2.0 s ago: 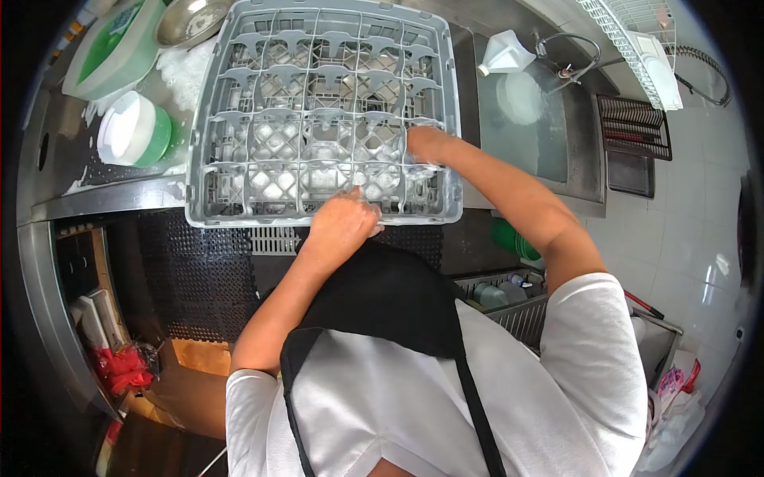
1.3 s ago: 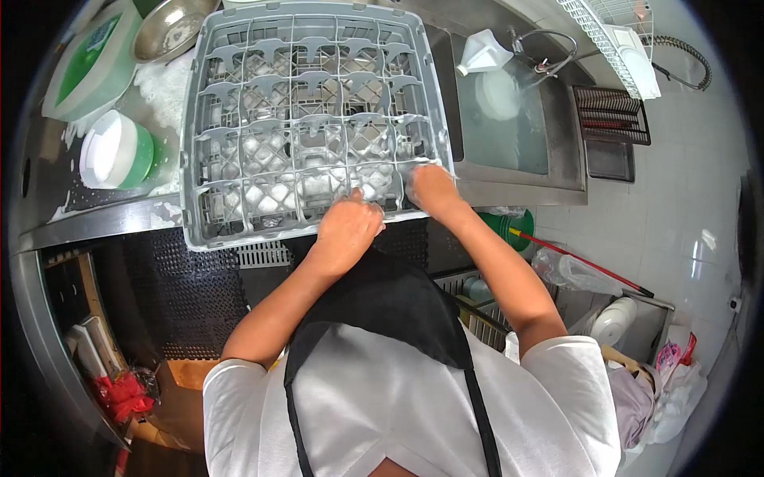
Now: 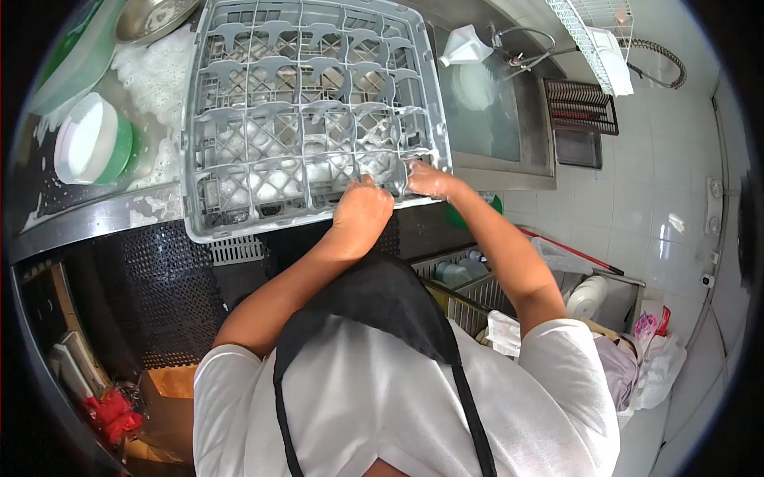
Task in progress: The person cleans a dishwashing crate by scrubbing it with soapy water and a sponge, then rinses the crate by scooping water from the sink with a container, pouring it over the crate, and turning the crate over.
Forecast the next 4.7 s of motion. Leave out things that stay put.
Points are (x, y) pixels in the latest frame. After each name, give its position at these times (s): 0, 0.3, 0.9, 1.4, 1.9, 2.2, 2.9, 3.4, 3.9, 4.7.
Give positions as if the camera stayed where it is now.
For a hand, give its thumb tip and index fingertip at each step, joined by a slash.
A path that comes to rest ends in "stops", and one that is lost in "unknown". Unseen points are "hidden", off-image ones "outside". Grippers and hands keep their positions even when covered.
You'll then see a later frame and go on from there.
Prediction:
gray plastic dishwashing crate: (313, 110) (309, 116) (306, 122) (308, 120) (324, 114) (325, 119) (330, 115) (323, 125) (316, 129) (315, 130)
soapy green sponge: hidden (417, 172) (422, 179) (425, 183) hidden hidden hidden (403, 189) (414, 181) (434, 166)
left hand: (386, 216)/(372, 208) (384, 214)/(373, 205) (384, 218)/(369, 208) (387, 220)/(370, 210) (393, 220)/(371, 209) (391, 220)/(371, 211) (386, 223)/(371, 210) (368, 223)/(374, 208) (331, 220)/(337, 210) (328, 214)/(331, 214)
right hand: (401, 187)/(393, 180) (424, 184)/(422, 179) (443, 186)/(438, 181) (436, 194)/(421, 176) (413, 185)/(411, 181) (395, 185)/(395, 183) (413, 198)/(411, 195) (415, 200)/(411, 191) (402, 203)/(405, 197) (448, 168)/(444, 160)

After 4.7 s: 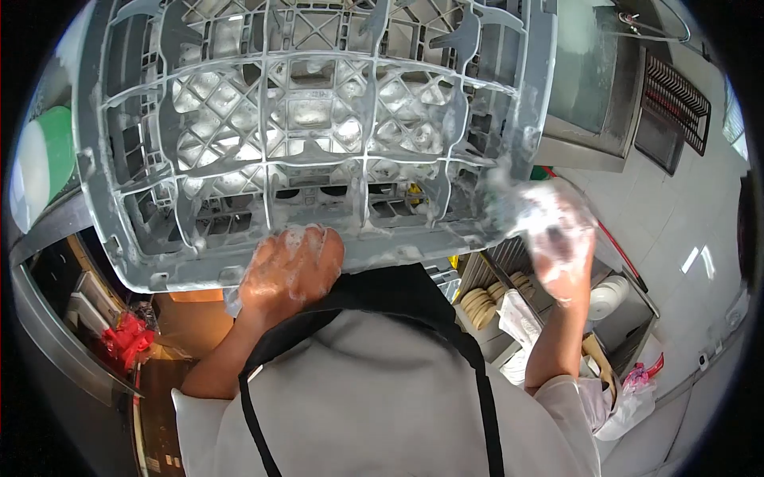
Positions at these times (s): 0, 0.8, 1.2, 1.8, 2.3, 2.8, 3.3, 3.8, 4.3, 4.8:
gray plastic dishwashing crate: (313, 78) (301, 80) (302, 80) (295, 67) (355, 49) (388, 37) (383, 39) (378, 23) (361, 26) (378, 36)
soapy green sponge: (507, 203) (459, 196) (488, 199) (548, 208) (512, 212) hidden hidden hidden hidden hidden
left hand: (314, 241)/(317, 244) (322, 254)/(319, 254) (328, 257)/(324, 249) (382, 279)/(365, 239) (493, 213)/(498, 188) (477, 188)/(478, 175) (471, 172)/(463, 152) (452, 178)/(454, 165) (468, 165)/(463, 160) (452, 174)/(453, 164)
right hand: (530, 224)/(526, 195) (457, 219)/(463, 202) (466, 218)/(476, 208) (568, 229)/(566, 187) (540, 161)/(553, 132) (529, 162)/(529, 138) (525, 152)/(527, 131) (518, 146)/(523, 121) (522, 141)/(525, 112) (523, 140)/(530, 113)

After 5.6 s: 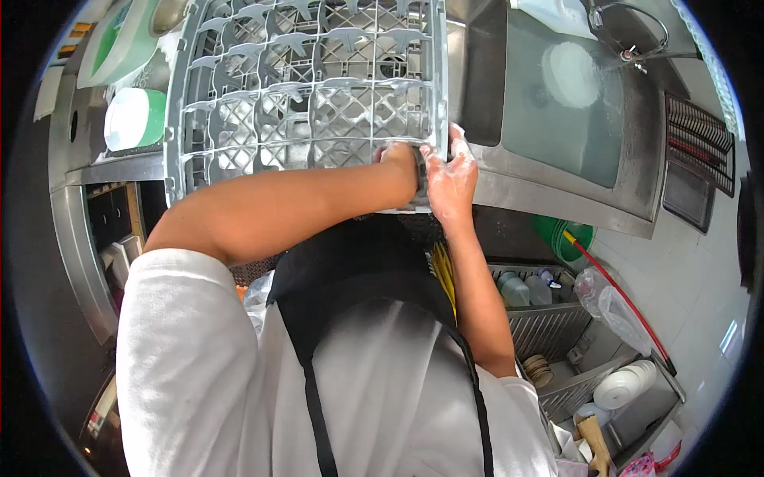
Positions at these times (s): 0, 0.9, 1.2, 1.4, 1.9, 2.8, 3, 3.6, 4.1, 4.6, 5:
gray plastic dishwashing crate: (301, 81) (299, 87) (298, 82) (301, 86) (298, 84) (312, 60) (312, 61) (303, 68) (302, 68) (301, 80) (308, 87)
soapy green sponge: hidden (417, 173) hidden hidden hidden hidden hidden hidden hidden (412, 183) (298, 161)
left hand: (389, 194)/(391, 185) (397, 171)/(407, 160) (411, 176)/(410, 172) (404, 183)/(406, 173) (404, 188)/(404, 179) (416, 178)/(420, 171) (416, 180)/(413, 173) (409, 177)/(406, 166) (387, 197)/(391, 190) (393, 186)/(409, 180) (288, 163)/(286, 134)
right hand: (429, 148)/(444, 127) (431, 136)/(442, 125) (432, 133)/(441, 122) (433, 132)/(440, 122) (430, 139)/(445, 127) (437, 138)/(448, 128) (438, 139)/(447, 127) (435, 148)/(441, 136) (427, 151)/(439, 136) (430, 160)/(436, 145) (519, 222)/(509, 215)

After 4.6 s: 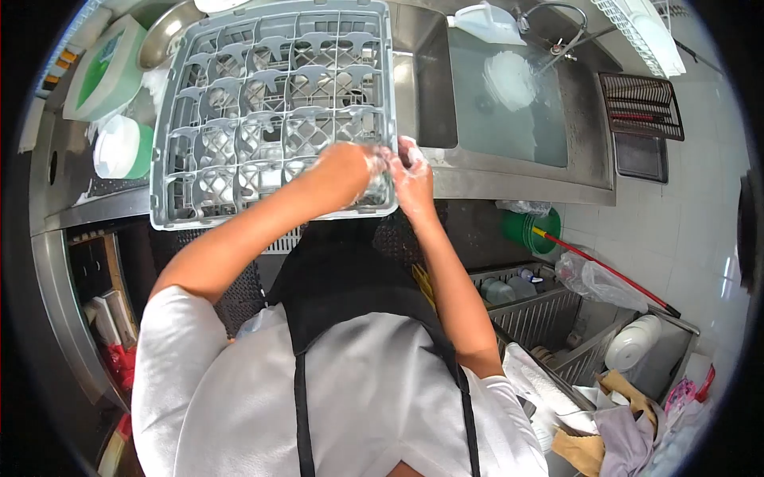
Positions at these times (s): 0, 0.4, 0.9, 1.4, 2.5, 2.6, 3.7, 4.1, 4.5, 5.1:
soapy green sponge: (376, 173) (280, 158) (247, 141) (115, 118) hidden hidden hidden hidden hidden hidden
translucent cut plastic jug scoop: (487, 24) (487, 24) (487, 24) (487, 24) (533, 95) (543, 111) (518, 91) (478, 97) (460, 101) (501, 111)
left hand: (361, 178)/(373, 170) (271, 162)/(270, 137) (224, 149)/(218, 127) (115, 146)/(110, 147) (298, 169)/(285, 173) (295, 170)/(283, 173) (401, 156)/(351, 148) (358, 127)/(314, 121) (375, 142)/(346, 137) (368, 131)/(326, 132)
right hand: (388, 151)/(391, 142) (476, 194)/(467, 194) (479, 164)/(476, 161) (491, 102)/(488, 99) (548, 120)/(546, 118) (558, 128)/(551, 128) (535, 114)/(529, 119) (532, 109)/(533, 115) (510, 108)/(512, 112) (528, 139)/(528, 120)

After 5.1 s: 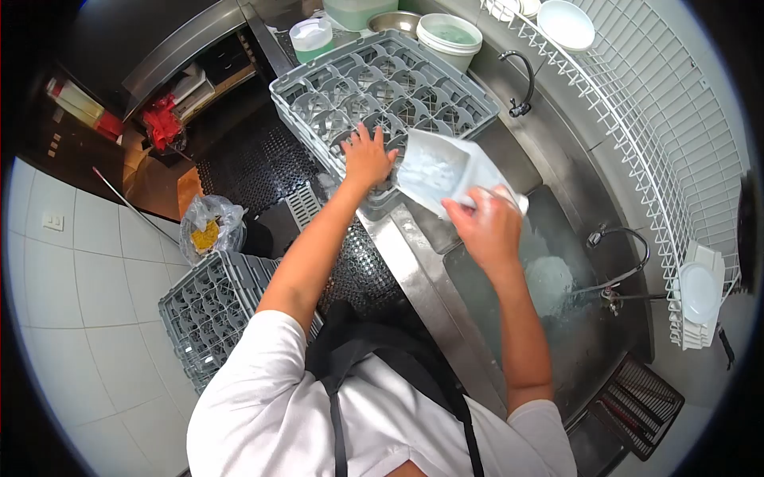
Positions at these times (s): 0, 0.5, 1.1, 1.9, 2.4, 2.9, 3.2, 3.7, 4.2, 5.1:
gray plastic dishwashing crate: (384, 110) (386, 113) (385, 114) (384, 121) (388, 129) (382, 128) (384, 126) (381, 119) stops
translucent cut plastic jug scoop: (451, 174) (530, 226) (522, 253) (366, 103) (309, 57) (352, 38) (346, 46) (527, 245) (508, 293) (483, 271)
left hand: (393, 152)/(376, 129) (350, 118)/(342, 109) (334, 123)/(321, 102) (357, 102)/(354, 89) (306, 73)/(302, 67) (327, 76)/(329, 68) (336, 86)/(331, 79) (291, 78)/(284, 69) (294, 103)/(284, 119) (265, 111)/(286, 116)
right hand: (451, 205)/(469, 203) (515, 257)/(520, 262) (532, 278)/(522, 279) (398, 108)/(406, 132) (320, 56)/(340, 72) (350, 46)/(372, 59) (336, 71)/(356, 69) (491, 256)/(507, 269) (471, 295)/(480, 301) (416, 182)/(429, 184)

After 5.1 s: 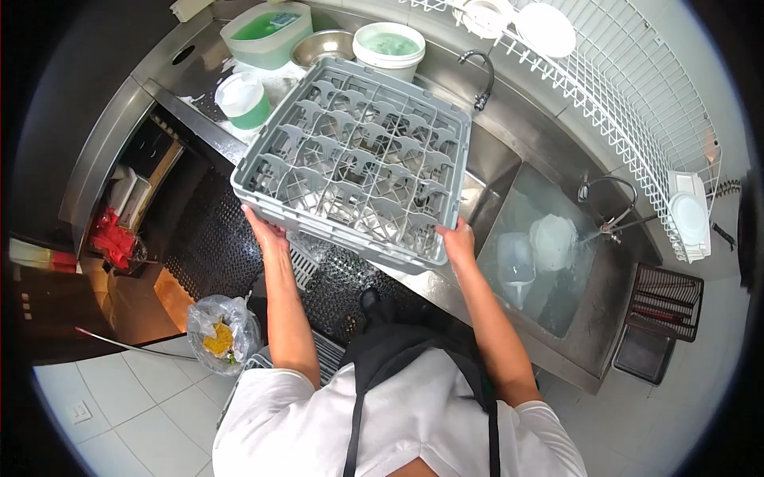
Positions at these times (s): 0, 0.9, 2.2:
gray plastic dishwashing crate: (361, 157) (317, 164) (357, 199)
left hand: (241, 207)/(261, 199) (168, 57)/(196, 68) (414, 305)/(410, 285)
right hand: (438, 224)/(446, 218) (386, 277)/(383, 260) (472, 229)/(439, 231)

